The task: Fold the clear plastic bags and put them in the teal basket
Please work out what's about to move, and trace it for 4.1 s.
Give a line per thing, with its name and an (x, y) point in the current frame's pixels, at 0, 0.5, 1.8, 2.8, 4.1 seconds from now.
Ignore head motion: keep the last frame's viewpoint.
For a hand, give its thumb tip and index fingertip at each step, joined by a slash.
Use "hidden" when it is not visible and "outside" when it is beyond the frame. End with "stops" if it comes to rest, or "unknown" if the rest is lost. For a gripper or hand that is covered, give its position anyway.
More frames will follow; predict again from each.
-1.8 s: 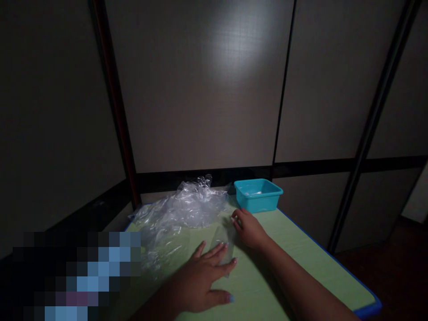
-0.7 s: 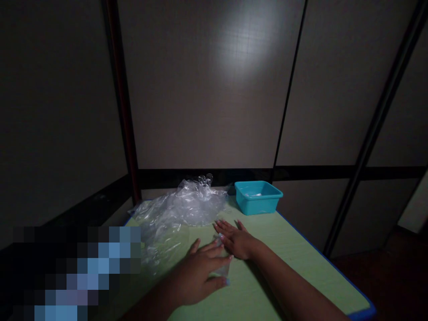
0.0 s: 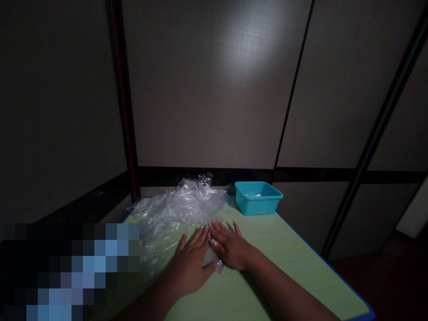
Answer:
left hand: (216, 263)/(213, 234) (220, 270)/(212, 235) (223, 293)/(232, 259) (204, 246)/(206, 224) unknown

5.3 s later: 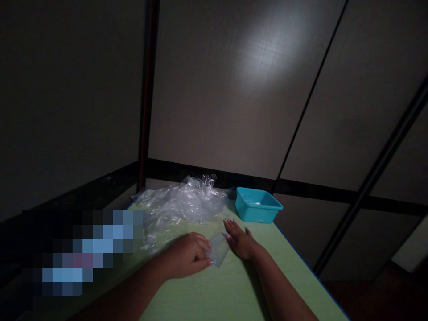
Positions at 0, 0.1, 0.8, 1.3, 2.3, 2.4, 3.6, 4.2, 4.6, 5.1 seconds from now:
small folded clear plastic bag: (218, 248) (219, 247) (223, 243) (219, 233) (220, 243) (220, 245) stops
left hand: (212, 263)/(206, 272) (212, 264)/(208, 272) (212, 268)/(224, 256) (208, 226)/(214, 224) (204, 227)/(204, 231) (205, 228)/(204, 232) (214, 277)/(226, 260) stops
right hand: (227, 235)/(226, 221) (229, 234)/(227, 220) (230, 231)/(228, 217) (234, 218)/(226, 229) (232, 221)/(233, 224) (232, 221)/(234, 225) (234, 240)/(237, 250) (230, 245)/(235, 249) (230, 248)/(226, 235) (230, 244)/(227, 242)

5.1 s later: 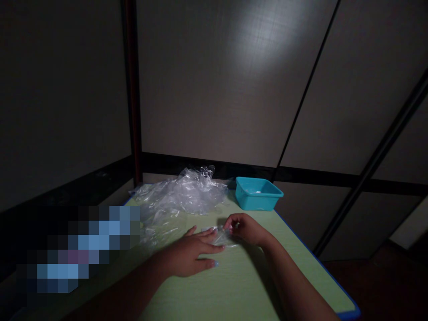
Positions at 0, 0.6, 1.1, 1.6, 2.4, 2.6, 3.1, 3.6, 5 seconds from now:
small folded clear plastic bag: (220, 236) (221, 237) (221, 238) (221, 238) hidden hidden hidden (211, 238) (211, 239)
left hand: (215, 266)/(226, 248) (215, 266)/(225, 242) (214, 265)/(224, 239) (214, 266)/(224, 245) (193, 210)/(196, 218) (191, 210)/(196, 219) (190, 209)/(194, 217) (192, 210)/(197, 218) (203, 221)/(204, 230)
right hand: (230, 233)/(226, 231) (231, 229)/(227, 229) (237, 234)/(229, 238) (236, 223)/(229, 219) unknown

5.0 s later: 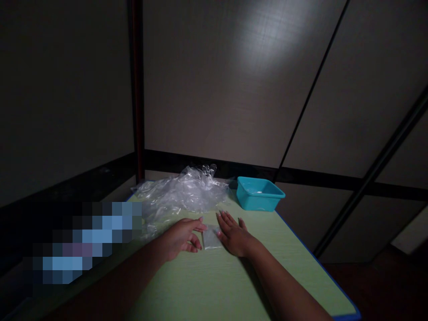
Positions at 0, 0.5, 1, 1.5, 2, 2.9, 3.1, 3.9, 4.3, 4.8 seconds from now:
small folded clear plastic bag: (212, 237) (205, 233) (206, 233) (204, 233) (204, 232) (207, 234) (212, 236) stops
left hand: (205, 219)/(205, 228) (199, 214)/(199, 222) (203, 214)/(202, 218) (204, 215)/(201, 228) (205, 212)/(202, 225) (205, 212)/(207, 225) (205, 209)/(207, 225) (203, 224)/(203, 210) (202, 235)/(208, 222) (205, 235)/(208, 225)
right hand: (218, 232)/(218, 214) (206, 248)/(213, 215) (204, 248)/(212, 219) (205, 247)/(213, 218) (200, 251)/(209, 222) (200, 265)/(204, 222) (208, 248)/(211, 221) (215, 234)/(218, 240) (217, 234)/(217, 239) (220, 232)/(222, 237)

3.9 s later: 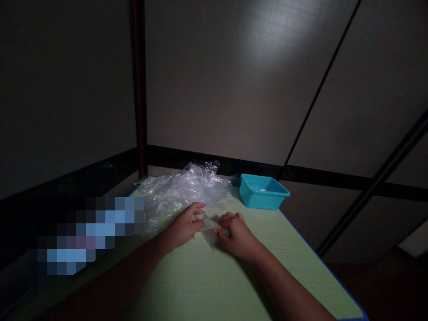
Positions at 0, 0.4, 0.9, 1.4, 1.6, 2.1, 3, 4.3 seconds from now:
left hand: (206, 220)/(206, 207) (205, 232)/(211, 219) (208, 232)/(210, 222) (206, 234)/(209, 223) (206, 232)/(212, 223) (214, 256)/(226, 245) (212, 256)/(222, 254) (199, 230)/(210, 224)
right hand: (218, 232)/(220, 237) (220, 231)/(220, 236) (223, 230)/(225, 234) (231, 229)/(228, 234) (230, 229)/(227, 233) (229, 230)/(227, 233) (213, 233)/(208, 216) (206, 252)/(209, 217)

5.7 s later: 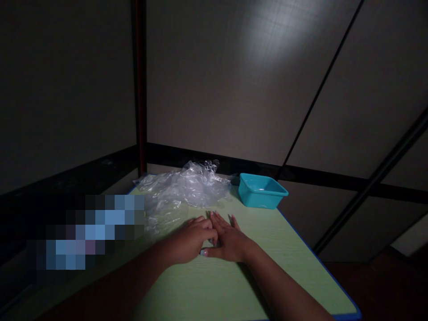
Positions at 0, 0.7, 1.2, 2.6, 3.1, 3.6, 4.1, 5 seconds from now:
left hand: (209, 244)/(215, 247) (204, 238)/(217, 247) (208, 238)/(219, 246) (209, 280)/(223, 245) (210, 278)/(221, 249) (209, 278)/(219, 250) (210, 277)/(221, 250) (212, 282)/(225, 241)
right hand: (205, 254)/(209, 215) (219, 225)/(216, 208) (222, 232)/(216, 212) unknown

